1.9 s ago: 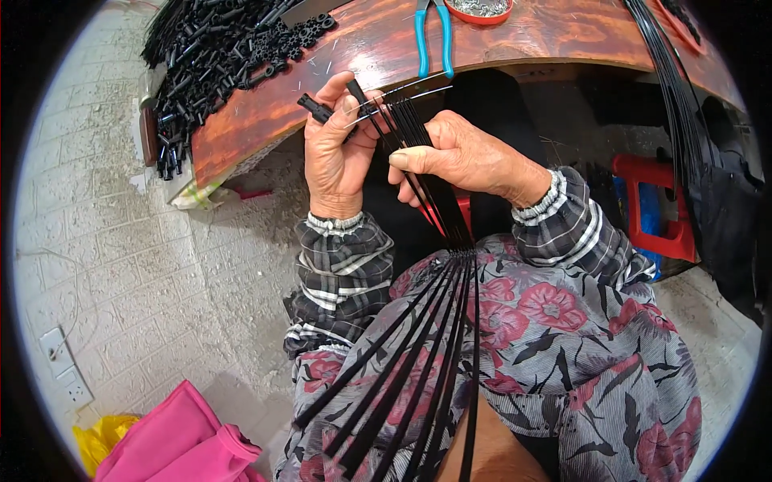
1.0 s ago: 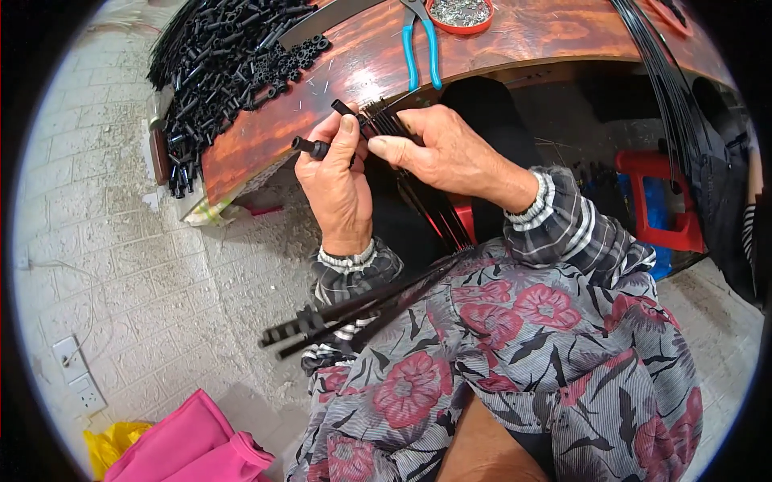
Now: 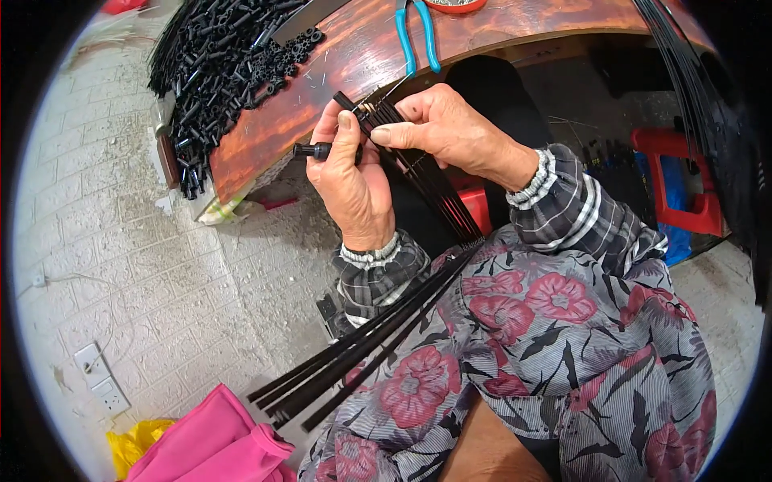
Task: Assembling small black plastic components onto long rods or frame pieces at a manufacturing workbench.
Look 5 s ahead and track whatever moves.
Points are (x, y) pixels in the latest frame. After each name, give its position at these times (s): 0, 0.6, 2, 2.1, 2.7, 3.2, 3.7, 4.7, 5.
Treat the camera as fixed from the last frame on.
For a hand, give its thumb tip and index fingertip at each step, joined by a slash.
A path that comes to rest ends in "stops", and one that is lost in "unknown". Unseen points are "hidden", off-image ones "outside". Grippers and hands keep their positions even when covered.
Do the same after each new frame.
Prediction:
black umbrella rib assembly: (444, 201) (440, 203) (434, 211) (433, 212) (438, 221) (435, 221) stops
black plastic end cap: (316, 151) (317, 157) (311, 171) (310, 173) (317, 173) (322, 173) (322, 177) (333, 180) (297, 163)
left hand: (349, 127)/(343, 111) (348, 129)/(342, 116) (333, 150)/(318, 120) (332, 151)/(316, 120) (337, 152)/(328, 115) (338, 158)/(332, 122) (348, 165)/(335, 124) (357, 161)/(365, 151) (292, 157)/(312, 140)
right hand: (389, 143)/(407, 158) (385, 149)/(398, 158) (382, 147)/(404, 161) (381, 147)/(406, 162) (382, 157)/(404, 170) (382, 155)/(362, 126) (376, 160)/(350, 139) (391, 155)/(370, 144) (386, 151)/(368, 138)

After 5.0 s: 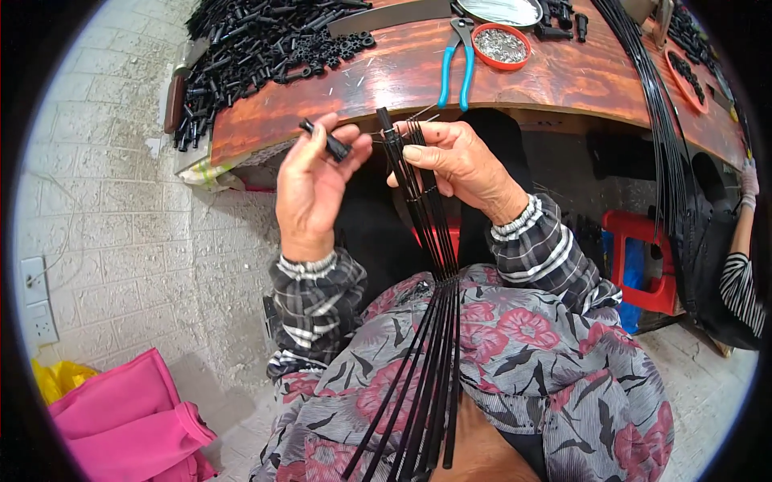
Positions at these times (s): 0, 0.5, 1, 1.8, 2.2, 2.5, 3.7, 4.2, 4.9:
black umbrella rib assembly: (432, 235) (431, 232) (422, 240) (428, 237) (428, 234) (431, 233) (446, 226) (444, 226) (419, 206)
black plastic end cap: (327, 141) (369, 88) (367, 99) (375, 99) (377, 104) (379, 104) (377, 105) (381, 99) (354, 91)
left hand: (326, 133)/(347, 126) (370, 83)/(386, 74) (366, 97)/(384, 80) (386, 127)/(382, 66) (406, 150)/(401, 85) (405, 147)/(402, 82) (393, 162)/(364, 91) (392, 148)/(357, 85) (381, 153)/(365, 133)
right hand: (417, 157)/(399, 143) (419, 156)/(398, 144) (411, 155)/(397, 152) (420, 152)/(404, 149) (420, 154)/(405, 152) (420, 155)/(405, 154) (416, 161)/(398, 152) (417, 156)/(397, 142) (396, 149)/(377, 122)

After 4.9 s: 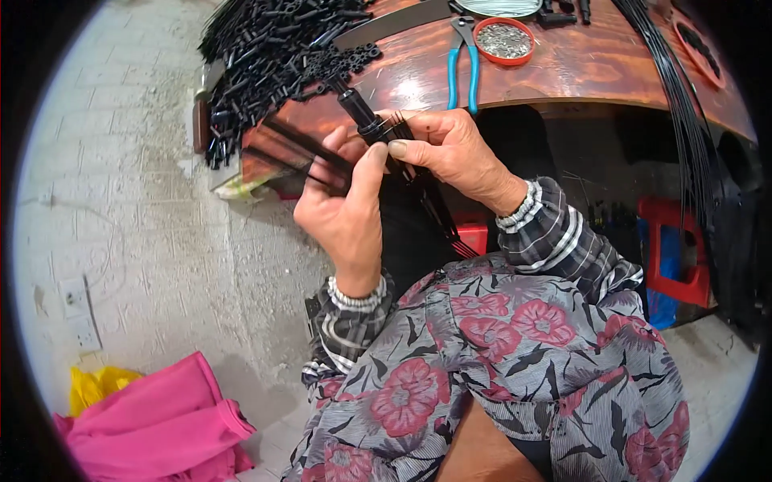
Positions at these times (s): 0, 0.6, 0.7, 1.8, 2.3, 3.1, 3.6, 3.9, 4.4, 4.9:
black umbrella rib assembly: (428, 205) (422, 220) (422, 220) (411, 225) (397, 228) (404, 225) (409, 218) (402, 224) stops
black plastic end cap: (356, 107) (344, 119) (345, 119) (335, 131) (313, 146) (316, 127) (323, 123) (317, 132) stops
left hand: (386, 162)/(371, 145) (368, 148)/(362, 139) (368, 147)/(363, 138) (357, 161)/(354, 146) (333, 178)/(336, 162) (336, 154)/(335, 144) (338, 153)/(343, 133) (329, 157)/(335, 144) stops
right hand: (402, 155)/(382, 132) (399, 181)/(407, 171) (398, 182)/(409, 174) (388, 181)/(401, 185) (372, 183)/(392, 193) (372, 174)/(384, 180) (373, 171)/(385, 170) (364, 175)/(390, 187) (363, 173)/(372, 173) (366, 169)/(382, 178)

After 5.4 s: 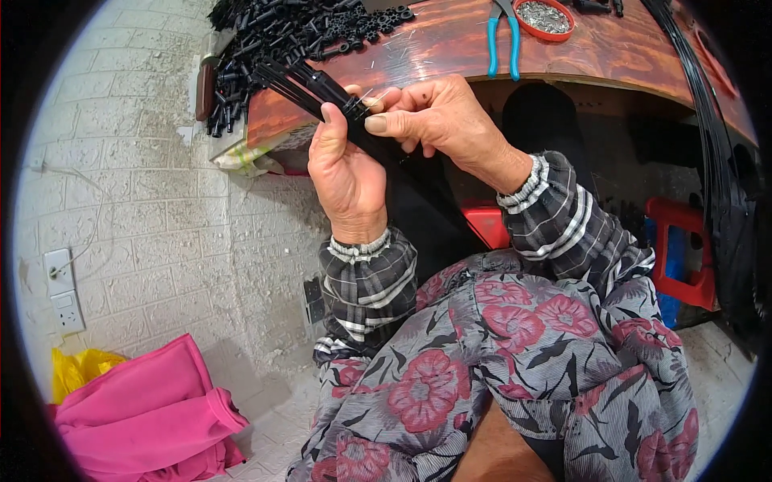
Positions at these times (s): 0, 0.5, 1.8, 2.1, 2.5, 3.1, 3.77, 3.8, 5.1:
black umbrella rib assembly: (417, 183) (421, 180) (421, 195) (419, 181) (418, 200) (406, 215) (401, 187) (403, 191) (424, 189)
black plastic end cap: (327, 89) (332, 90) (341, 111) (332, 91) (347, 105) (339, 106) (322, 117) (324, 122) (352, 100)
blue-handled pliers: (503, 33) (503, 33) (503, 33) (503, 33) (503, 33) (503, 33) (488, 30) (488, 35) (449, 114)
left hand: (334, 116)/(357, 100) (335, 118)/(362, 102) (333, 143)/(380, 110) (329, 120)/(375, 88) (355, 144)/(389, 118) (348, 148)/(381, 121) (322, 153)/(375, 124) (321, 155)/(377, 126) (346, 119)/(409, 106)
right hand: (381, 129)/(390, 132) (390, 132)/(393, 114) (396, 152)/(392, 137) (400, 132)/(405, 117) (403, 129)/(415, 151) (403, 151)/(415, 152) (482, 107)/(503, 74) (483, 110)/(503, 79) (489, 132)/(449, 88)

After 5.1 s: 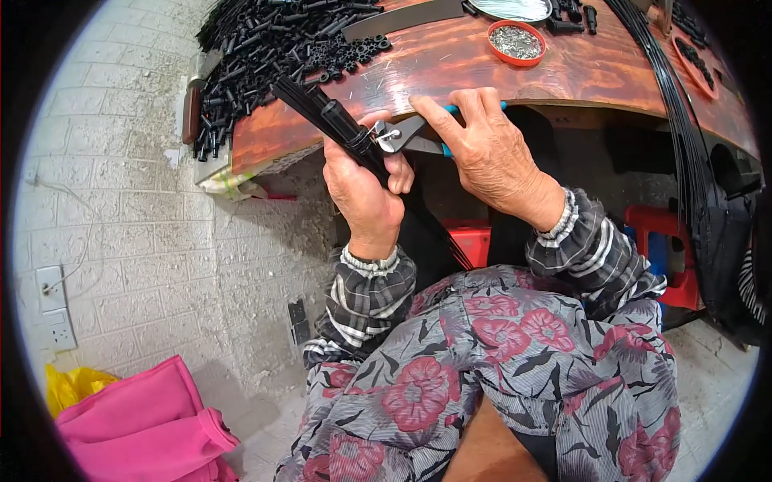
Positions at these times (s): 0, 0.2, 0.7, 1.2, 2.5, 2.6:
black umbrella rib assembly: (410, 205) (416, 198) (430, 204) (440, 211) (443, 204) (443, 206)
black plastic end cap: (338, 118) (353, 113) (378, 124) (388, 128) (392, 121) (389, 121)
blue-handled pliers: (432, 130) (444, 121) (480, 141) (501, 164) (495, 150) (492, 152)
left hand: (332, 137)/(393, 123) (339, 140)/(405, 124) (438, 165)/(435, 135) (462, 176)/(447, 144) (362, 154)/(452, 141) (352, 152)/(450, 142)
right hand: (473, 146)/(432, 103) (481, 124)/(454, 91) (528, 184)/(507, 152) (532, 218)/(521, 186) (543, 179)/(538, 154) (535, 172)/(533, 152)

